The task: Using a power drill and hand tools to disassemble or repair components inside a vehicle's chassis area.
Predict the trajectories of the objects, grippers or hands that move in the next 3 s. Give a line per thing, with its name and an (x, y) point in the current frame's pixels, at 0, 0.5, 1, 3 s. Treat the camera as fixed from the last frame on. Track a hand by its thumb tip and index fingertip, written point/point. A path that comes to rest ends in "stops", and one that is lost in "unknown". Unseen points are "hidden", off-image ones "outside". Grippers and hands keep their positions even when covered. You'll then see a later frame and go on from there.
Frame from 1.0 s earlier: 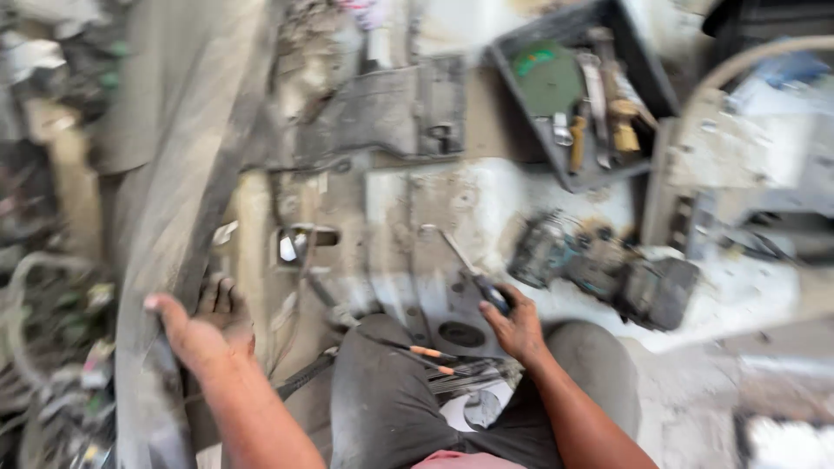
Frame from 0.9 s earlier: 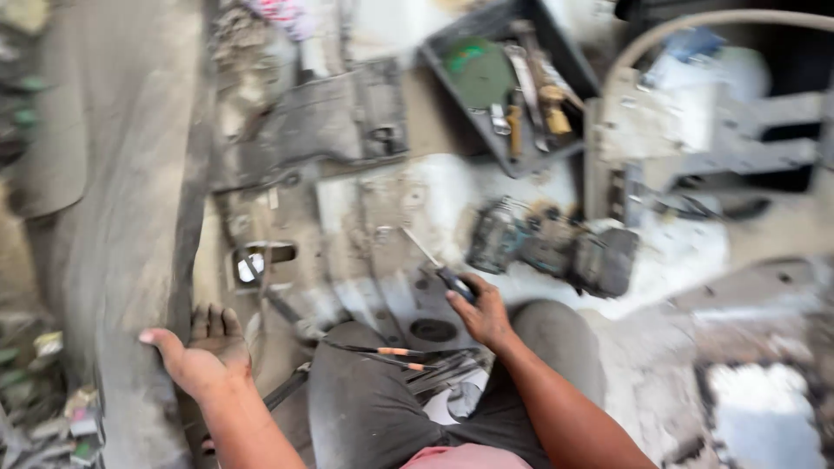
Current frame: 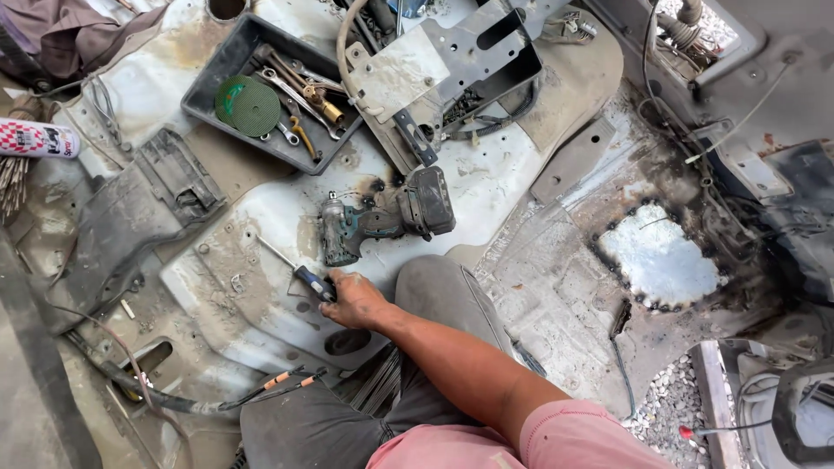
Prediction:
black-handled screwdriver: (300, 271) (300, 277) (310, 243) (513, 296)
long dusty grey padded panel: (33, 384) outside outside outside
left hand: (102, 423)/(86, 417) outside outside outside
right hand: (323, 310)/(329, 284) (313, 315)/(326, 295) (324, 279)/(333, 281) (508, 305)/(503, 302)

